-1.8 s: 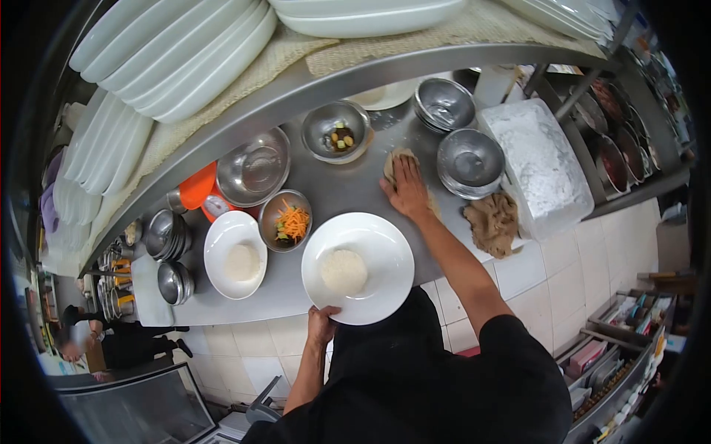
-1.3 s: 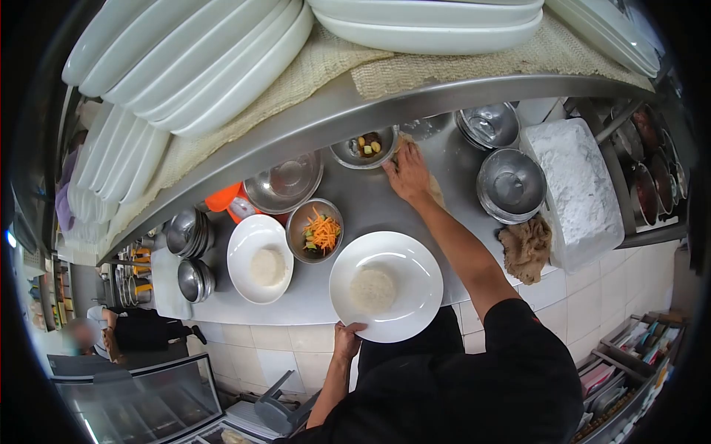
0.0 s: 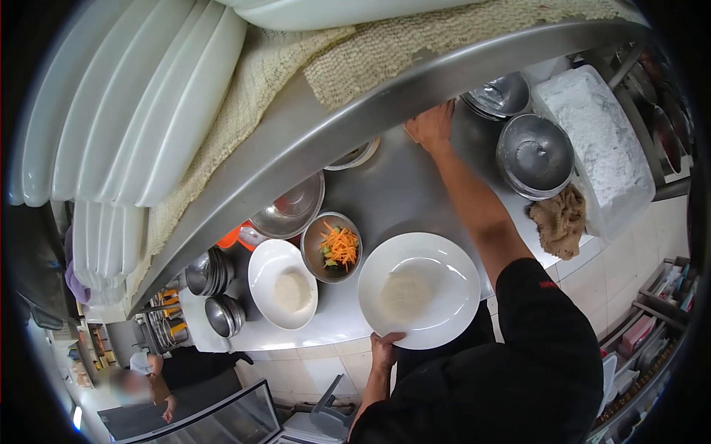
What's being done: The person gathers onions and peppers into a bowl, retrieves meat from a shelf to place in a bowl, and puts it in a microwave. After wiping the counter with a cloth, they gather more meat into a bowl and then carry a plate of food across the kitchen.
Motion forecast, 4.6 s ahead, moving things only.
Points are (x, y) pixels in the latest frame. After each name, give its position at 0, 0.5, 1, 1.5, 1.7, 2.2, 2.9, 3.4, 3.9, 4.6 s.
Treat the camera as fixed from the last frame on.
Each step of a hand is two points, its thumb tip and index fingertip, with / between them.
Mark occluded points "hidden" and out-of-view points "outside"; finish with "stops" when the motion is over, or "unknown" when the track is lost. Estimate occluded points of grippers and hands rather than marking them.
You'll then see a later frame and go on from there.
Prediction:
white plate with rice mound: (419, 291) (419, 290) (417, 290) (423, 300) (437, 262) (434, 240) (411, 249) stops
beige wiping cloth: (437, 148) (416, 147) (396, 147) (495, 256) (525, 298) (538, 271) (331, 342) (245, 337) (239, 334) (239, 334)
purple towel: (73, 272) (73, 272) (73, 272) (73, 272) (73, 272) (73, 272) (73, 272) (73, 272) (83, 260) (104, 376)
left hand: (398, 336)/(403, 333) (397, 334)/(402, 332) (400, 333)/(401, 331) (406, 339)/(405, 322) (417, 303)/(417, 290) (420, 275)/(430, 273) (352, 379)/(354, 380) (338, 391)/(340, 391) (317, 387)/(321, 386) (263, 396)/(263, 388)
right hand: (405, 108)/(436, 85) (395, 115)/(405, 90) (407, 156)/(388, 145) (483, 295)/(476, 284) (528, 304)/(523, 303) (549, 287)/(542, 291) (267, 384)/(275, 384) (195, 371)/(194, 368) (81, 282)/(74, 250) (98, 368)/(91, 368)

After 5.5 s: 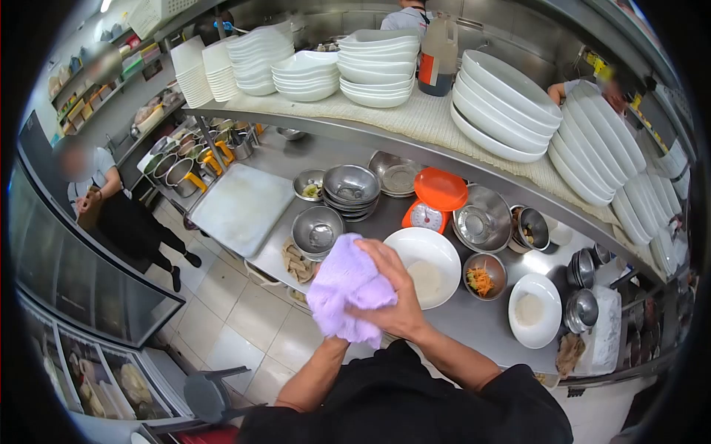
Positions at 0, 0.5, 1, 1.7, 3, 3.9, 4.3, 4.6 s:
beige wiping cloth: (297, 262) (297, 262) (297, 262) (298, 256) (387, 335) (386, 407) (367, 390) (328, 266)
purple towel: (349, 289) (350, 49) (377, 25) stops
steel mixing bowl: (291, 133) (291, 133) (291, 133) hidden (361, 354) (396, 372) (347, 217) (347, 171)
left hand: (348, 285)/(341, 253) (340, 253)/(335, 221) (258, 197)/(262, 198) (292, 140)/(294, 140) (335, 325)/(339, 331) (361, 361)/(356, 360) (307, 212)/(315, 207) (317, 163)/(317, 169)
right hand: (342, 314)/(358, 244) (354, 20)/outside (421, 12)/outside (273, 267)/(274, 247) (364, 328)/(372, 330) (363, 403)/(366, 403) (373, 391)/(374, 388) (314, 255)/(317, 247)

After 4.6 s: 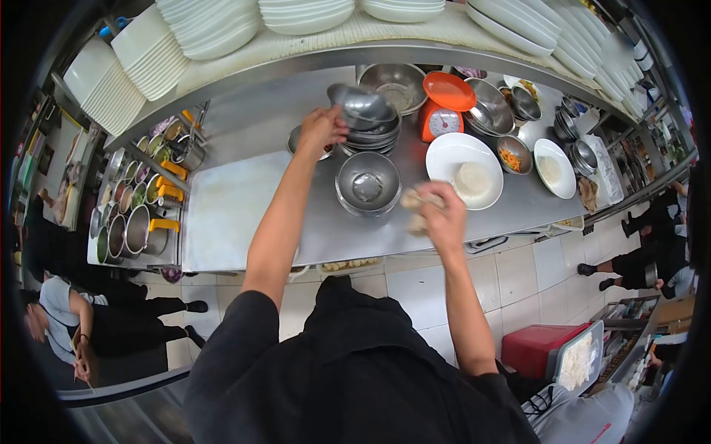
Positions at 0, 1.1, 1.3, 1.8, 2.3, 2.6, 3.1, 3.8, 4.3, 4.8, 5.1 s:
beige wiping cloth: (419, 209) (479, 276) (480, 342) (540, 240) (550, 200) (553, 200) (552, 202) (555, 207) (548, 206) (548, 206) hidden
white plate of chicken, green peppers and rice: (522, 87) (522, 87) (522, 87) (522, 87) (522, 87) (523, 90) (525, 94) (561, 94) (577, 162) (600, 303) (622, 332)
left hand: (338, 107)/(338, 115) (313, 209)/(313, 217) (362, 231)/(359, 238) (429, 266)/(422, 270) (508, 117)/(508, 118) (550, 93)/(548, 97) (528, 104)/(525, 102) (554, 99)/(548, 97) (566, 168)/(563, 161) (587, 290)/(586, 286) (609, 318)/(607, 320)
right hand: (426, 202)/(423, 192) (471, 283)/(482, 270) (478, 341)/(489, 337) (534, 242)/(547, 236) (537, 204)/(544, 195) (539, 206)/(547, 196) (538, 205)/(545, 197) (537, 207)/(548, 199) (553, 275)/(551, 273) (489, 391)/(481, 391) (606, 395)/(604, 396)

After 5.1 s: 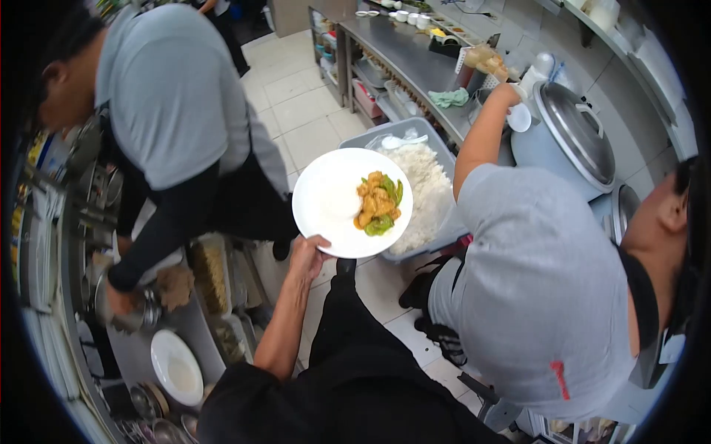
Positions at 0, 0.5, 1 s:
white plate of chicken, green peppers and rice: (352, 203) (405, 82) (425, 71)
left hand: (327, 240)/(331, 224) (395, 90)/(397, 92) (422, 76)/(423, 81)
right hand: (475, 156)/(472, 153) (484, 87)/(484, 87) (510, 128)/(510, 123)

